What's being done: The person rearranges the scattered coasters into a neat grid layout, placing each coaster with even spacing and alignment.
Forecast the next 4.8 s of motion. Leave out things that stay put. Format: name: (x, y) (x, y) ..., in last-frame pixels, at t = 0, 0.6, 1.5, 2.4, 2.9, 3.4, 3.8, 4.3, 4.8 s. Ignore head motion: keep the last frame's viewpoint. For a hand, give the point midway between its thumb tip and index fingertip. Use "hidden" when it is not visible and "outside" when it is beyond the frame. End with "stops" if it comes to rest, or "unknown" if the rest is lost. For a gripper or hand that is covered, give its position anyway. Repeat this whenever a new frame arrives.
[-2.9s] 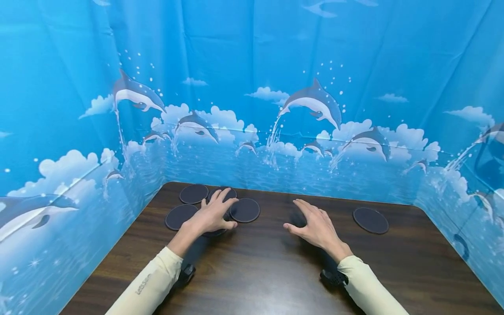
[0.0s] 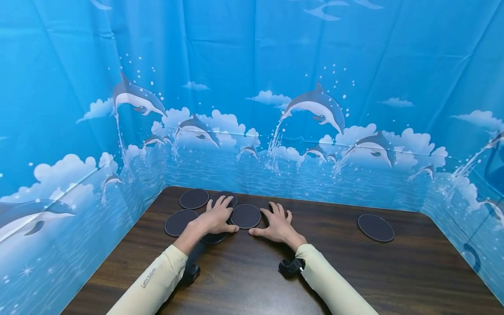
round black coaster: (246, 216) (246, 218) (248, 216) (275, 217) (288, 224) (284, 230) (283, 236) stops
left hand: (230, 220) (231, 222) (232, 220) (259, 219) (271, 227) (267, 232) (266, 239) (265, 242) (265, 243)
right hand: (249, 219) (249, 220) (250, 220) (277, 222) (292, 231) (288, 236) (287, 242) stops

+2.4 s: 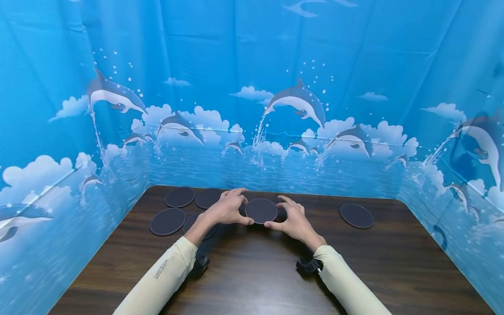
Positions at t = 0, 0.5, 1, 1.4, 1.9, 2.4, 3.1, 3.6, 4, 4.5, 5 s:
round black coaster: (261, 211) (274, 218) (270, 223) (269, 229) stops
left hand: (245, 214) (258, 221) (254, 226) (253, 233) (253, 236) (252, 237) (249, 236) (231, 231) (214, 226) (200, 221) (196, 225)
right hand: (264, 216) (277, 224) (274, 229) (273, 235) (273, 236) (273, 237) (271, 227) (260, 224) (251, 224) (237, 223) (223, 227)

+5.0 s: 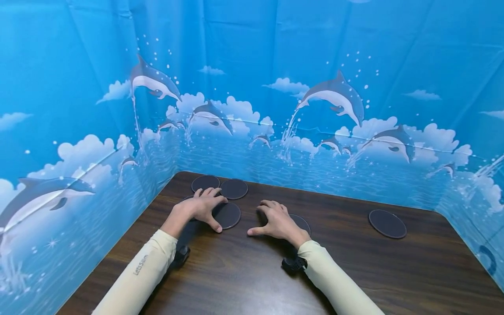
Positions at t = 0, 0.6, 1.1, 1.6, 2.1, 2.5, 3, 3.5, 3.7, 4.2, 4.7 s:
round black coaster: (224, 216) (224, 216) (224, 216) (224, 218) (227, 218) (233, 215) (248, 216) (259, 216) (266, 217) (282, 220) (300, 223)
left hand: (220, 214) (213, 215) (209, 215) (210, 218) (212, 218) (218, 215) (232, 215) (245, 214) (250, 214) (266, 217) (284, 220)
right hand: (246, 219) (237, 220) (228, 220) (228, 220) (230, 220) (237, 219) (252, 219) (263, 219) (269, 221) (285, 224) (303, 229)

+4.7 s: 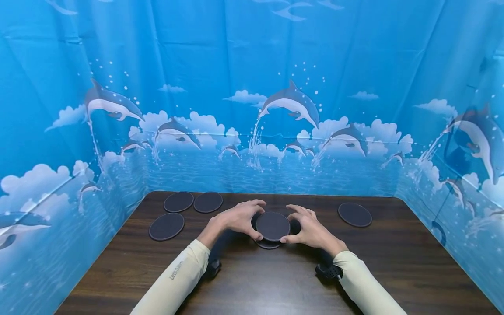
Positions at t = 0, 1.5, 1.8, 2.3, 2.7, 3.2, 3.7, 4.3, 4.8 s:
round black coaster: (272, 226) (302, 230) stops
left hand: (258, 225) (288, 230) (289, 230) unknown
right hand: (277, 231) (306, 234) (307, 234) (306, 234) (305, 234) (305, 234) (306, 228) (297, 223) (282, 216)

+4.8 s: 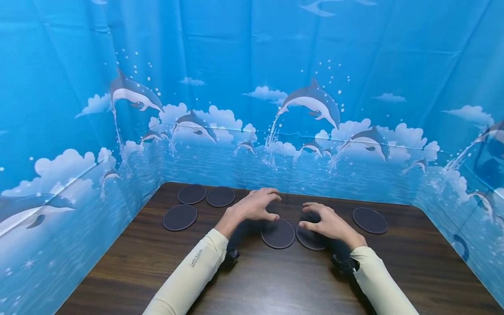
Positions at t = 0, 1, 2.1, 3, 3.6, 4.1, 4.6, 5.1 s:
round black coaster: (220, 197) (220, 197) (220, 197) (220, 197) (222, 196) (221, 196) (223, 193) (240, 190)
left hand: (274, 208) (251, 200) (213, 193) (209, 196) (210, 197) (210, 198) (212, 195) (228, 190)
right hand: (295, 217) (274, 209) (251, 197) (226, 200) (223, 200) (224, 198) (227, 197) (243, 193)

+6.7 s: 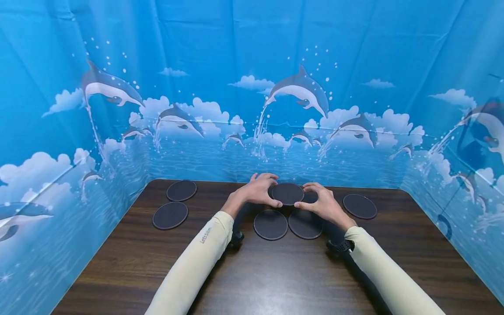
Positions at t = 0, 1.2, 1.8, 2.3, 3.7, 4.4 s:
round black coaster: (287, 194) (314, 208) (330, 213) (341, 220) (342, 226) (342, 227)
left hand: (275, 195) (300, 209) (315, 214) (326, 220) (327, 225) (318, 221)
right hand: (292, 197) (319, 213) (337, 218) (347, 224) (348, 232) (346, 228)

